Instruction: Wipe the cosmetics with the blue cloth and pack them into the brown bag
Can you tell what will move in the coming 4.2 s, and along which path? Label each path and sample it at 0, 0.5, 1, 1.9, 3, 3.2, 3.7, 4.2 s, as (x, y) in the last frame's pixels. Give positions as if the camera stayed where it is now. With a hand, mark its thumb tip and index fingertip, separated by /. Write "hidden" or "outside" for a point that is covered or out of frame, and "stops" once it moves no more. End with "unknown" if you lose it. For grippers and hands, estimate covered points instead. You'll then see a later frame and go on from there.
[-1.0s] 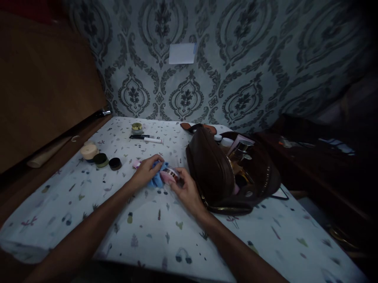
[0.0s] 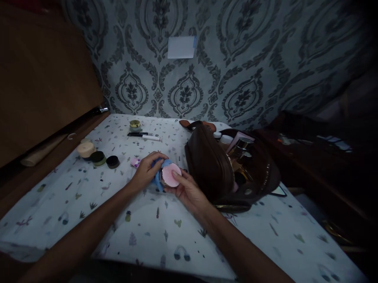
round pink compact: (171, 175) (172, 172) (172, 172) (170, 172) (171, 166) (173, 168) (174, 166) (177, 164)
blue cloth: (159, 175) (166, 170) (159, 168) (160, 165) (157, 164) (160, 163) (156, 166) (156, 173)
left hand: (164, 159)/(168, 160) (176, 189)/(176, 157) (169, 171)/(172, 157) (171, 174)/(174, 158) (169, 167)/(170, 156) (170, 166)/(171, 158) (165, 159)/(165, 158) (169, 166)/(163, 168)
right hand: (171, 172)/(170, 168) (175, 169)/(173, 166) (175, 168)/(174, 167) (174, 169)/(171, 170) (172, 173)/(172, 168) (171, 172)/(171, 166) (171, 171)/(173, 163) (178, 167)/(182, 165)

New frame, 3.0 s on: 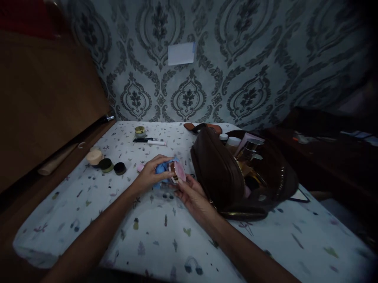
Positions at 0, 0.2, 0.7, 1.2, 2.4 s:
blue cloth: (163, 170) (165, 169) (162, 173) (162, 179) (168, 175)
left hand: (175, 173)/(176, 161) (176, 172)/(176, 163) (171, 165)/(171, 164) (175, 172)/(169, 174) (181, 192)/(185, 163)
right hand: (178, 180)/(178, 174) (178, 179)/(177, 172) (177, 177)/(179, 168) (185, 173)/(188, 170) (182, 176)/(176, 172)

